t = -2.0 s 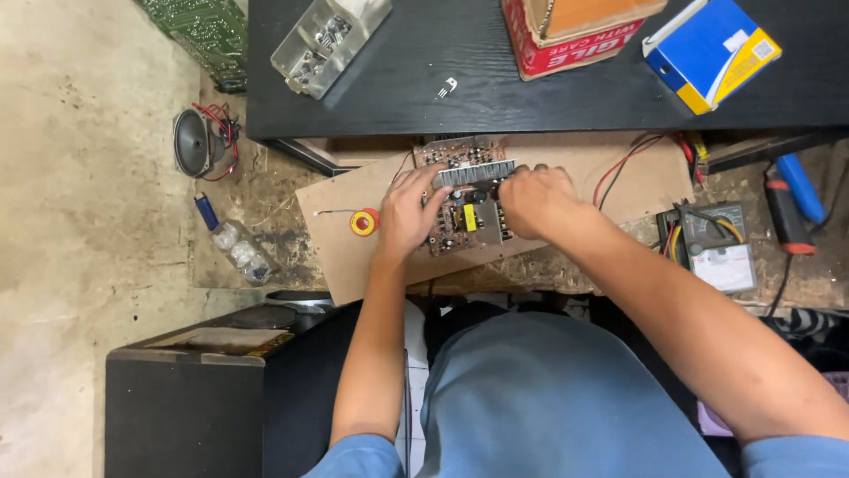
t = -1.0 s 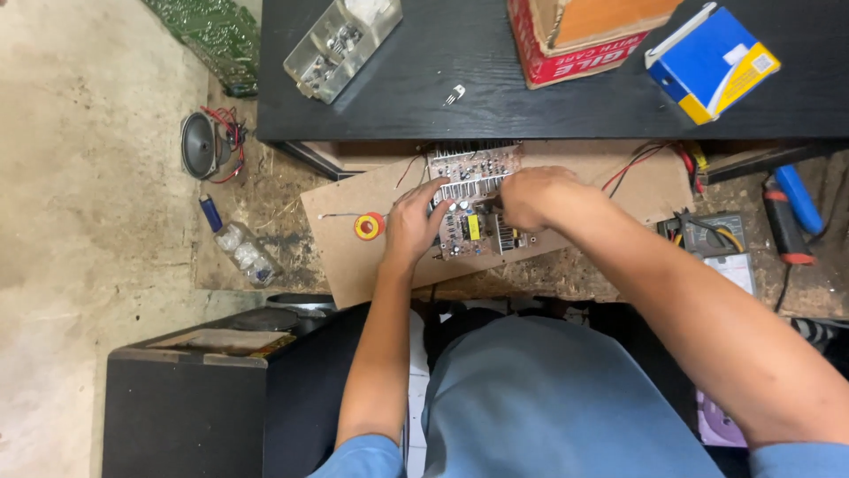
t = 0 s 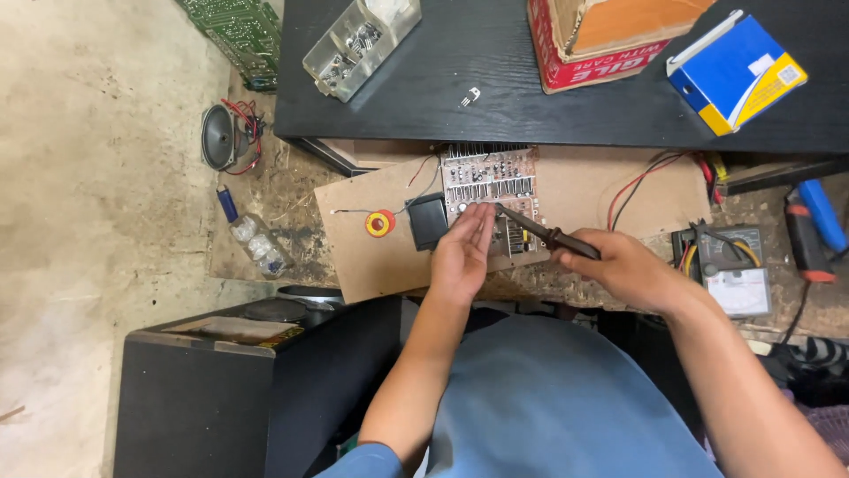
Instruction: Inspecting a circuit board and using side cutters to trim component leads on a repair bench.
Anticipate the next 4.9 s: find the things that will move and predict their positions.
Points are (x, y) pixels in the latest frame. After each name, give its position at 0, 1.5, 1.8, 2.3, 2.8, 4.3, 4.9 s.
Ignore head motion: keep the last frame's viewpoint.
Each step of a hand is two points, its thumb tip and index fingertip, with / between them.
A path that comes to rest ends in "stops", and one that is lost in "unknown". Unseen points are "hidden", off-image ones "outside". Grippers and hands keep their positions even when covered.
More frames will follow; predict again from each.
dark-handled long-nose pliers: (552, 238) (525, 261) (547, 229) (504, 212) (492, 213) (484, 209) (506, 216)
left hand: (475, 218)/(475, 205) (469, 213)/(459, 202) (454, 217)/(439, 204) (449, 225)/(447, 216) (463, 232)/(464, 220) (465, 232)/(463, 216) (466, 215)/(467, 210)
right hand: (566, 261)/(560, 268) (529, 287)/(539, 286) (548, 252)/(570, 247) (526, 230)/(538, 232) (517, 231)/(530, 223) (510, 221)/(521, 214) (529, 243)/(546, 249)

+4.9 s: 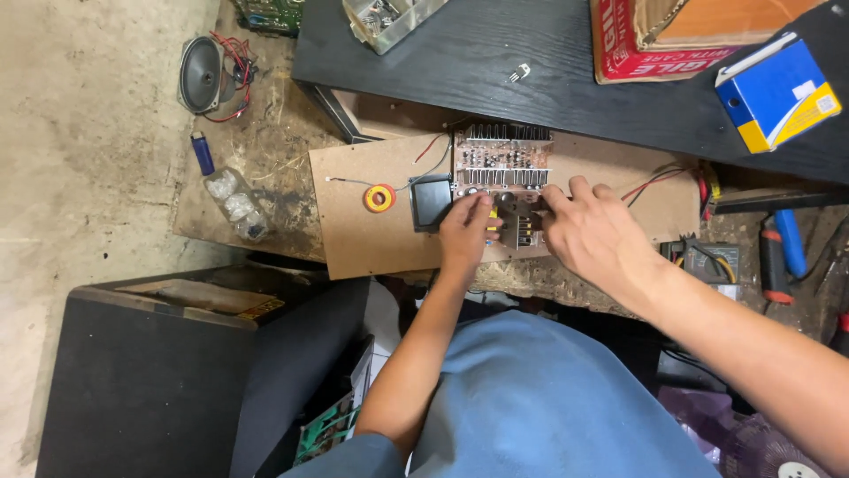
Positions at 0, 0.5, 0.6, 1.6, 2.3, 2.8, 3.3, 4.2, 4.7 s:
dark-handled long-nose pliers: (535, 204) (541, 232) (542, 239) (545, 217) (524, 201) (522, 202) stops
left hand: (486, 199)/(485, 193) (478, 193)/(487, 190) (480, 193)/(488, 190) (477, 200)/(477, 201) (484, 211)/(482, 195) (488, 211)/(483, 191) (484, 210)/(480, 191) (486, 212)/(481, 190) (490, 217)/(482, 191)
right hand: (557, 235)/(571, 243) (547, 252)/(560, 264) (547, 257)/(555, 269) (551, 225)/(553, 244) (524, 198)/(527, 218) (519, 196)/(526, 215) (516, 196)/(526, 214) stops

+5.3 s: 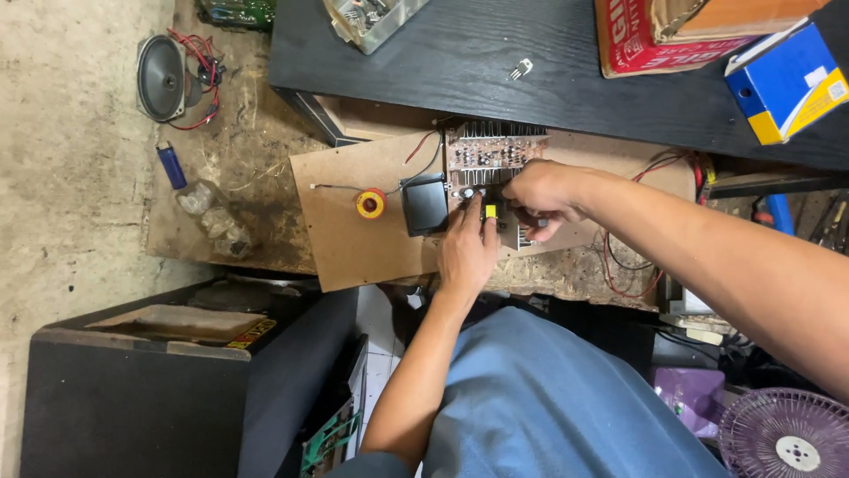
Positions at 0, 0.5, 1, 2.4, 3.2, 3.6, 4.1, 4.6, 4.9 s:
dark-handled long-nose pliers: (513, 206) (519, 204) (548, 204) (512, 209) stops
left hand: (489, 222)/(480, 197) (489, 223)/(480, 197) (470, 226)/(468, 206) (473, 202)/(455, 167) stops
right hand: (507, 198)/(517, 213) (516, 196)/(520, 210) (548, 238)/(563, 226) (507, 209)/(517, 228) (509, 211)/(522, 233) (510, 211)/(522, 228) (512, 211)/(522, 226) (507, 215)/(515, 231) (503, 214)/(510, 229)

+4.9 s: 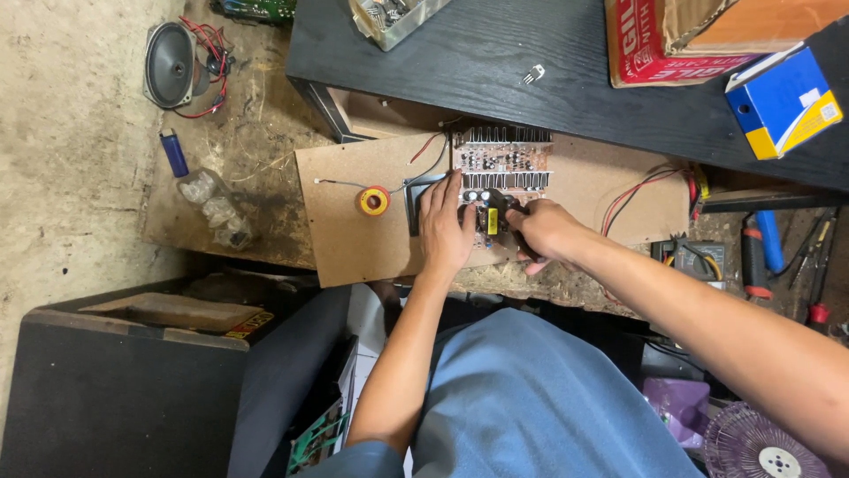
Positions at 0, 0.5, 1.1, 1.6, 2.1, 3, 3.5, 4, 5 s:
brown circuit board with heat sinks: (503, 193) (502, 193) (502, 193) (504, 194) (502, 194) (514, 199) (525, 206) stops
dark-handled long-nose pliers: (513, 214) (509, 213) (516, 215) (512, 213) (510, 211) (549, 232) (553, 226) stops
left hand: (470, 208)/(458, 171) (471, 208)/(458, 171) (471, 209)/(459, 172) (468, 206)/(460, 172) (468, 205)/(458, 171) (497, 215)/(480, 180) (508, 221)/(492, 188) stops
right hand: (506, 216)/(511, 232) (502, 216)/(511, 230) (511, 222)/(522, 232) (526, 247)/(532, 233) (511, 230)/(528, 229) (553, 252)/(560, 263) (550, 247)/(559, 246) (560, 251)/(569, 252) (559, 243)/(565, 249)

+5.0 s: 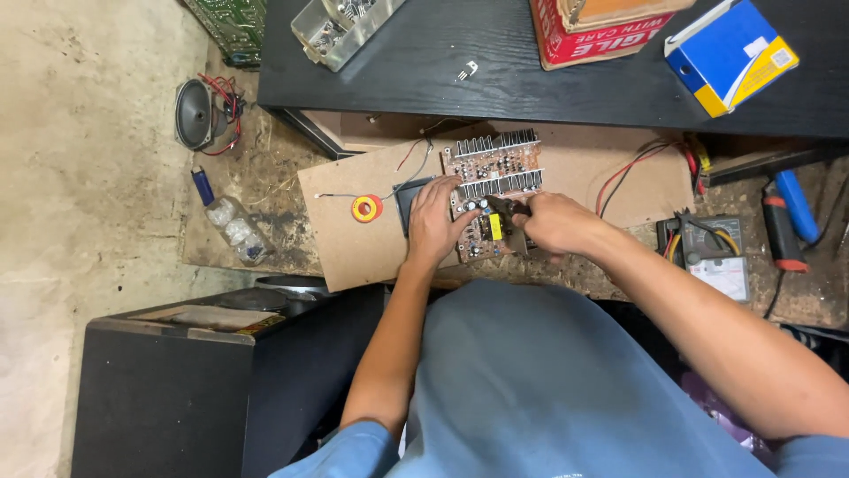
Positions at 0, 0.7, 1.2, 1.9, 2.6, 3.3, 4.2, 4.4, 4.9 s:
right hand: (515, 223)/(530, 230) (534, 235)/(537, 231) (527, 229)/(529, 225) (522, 230)/(529, 228) (499, 226)/(517, 237) (490, 225)/(508, 238) (482, 227)/(502, 239) (482, 230)/(501, 241) (490, 217)/(504, 228)

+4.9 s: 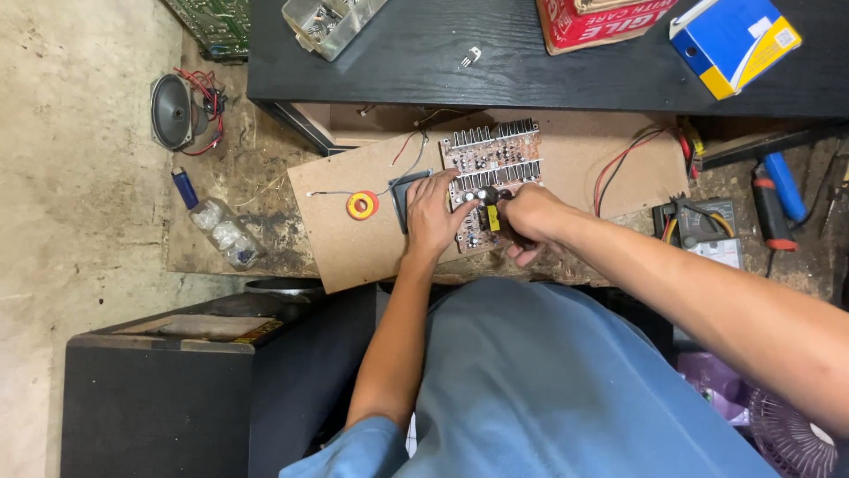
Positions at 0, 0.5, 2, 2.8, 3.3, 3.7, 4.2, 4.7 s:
brown circuit board with heat sinks: (494, 185) (493, 183) (494, 186) (498, 186) (509, 187) (509, 184) (504, 181) (521, 180)
dark-handled long-nose pliers: (503, 206) (499, 203) (499, 208) (562, 221) (641, 202) stops
yellow-handled side cutters: (685, 210) (685, 210) (685, 210) (685, 210) (685, 210) (688, 213) (707, 212) (624, 223)
left hand: (478, 203)/(458, 175) (478, 202)/(458, 175) (478, 202)/(458, 178) (481, 205)/(457, 173) (517, 242)/(486, 202) (516, 251)/(494, 189) (516, 239)/(487, 183) (530, 252)/(500, 182)
right hand: (497, 209)/(510, 221) (500, 210)/(508, 223) (490, 229)/(509, 239) (569, 234)/(567, 238) (623, 218)/(637, 219) (687, 225)/(717, 202) (715, 216)/(724, 210) (639, 208)/(638, 218)

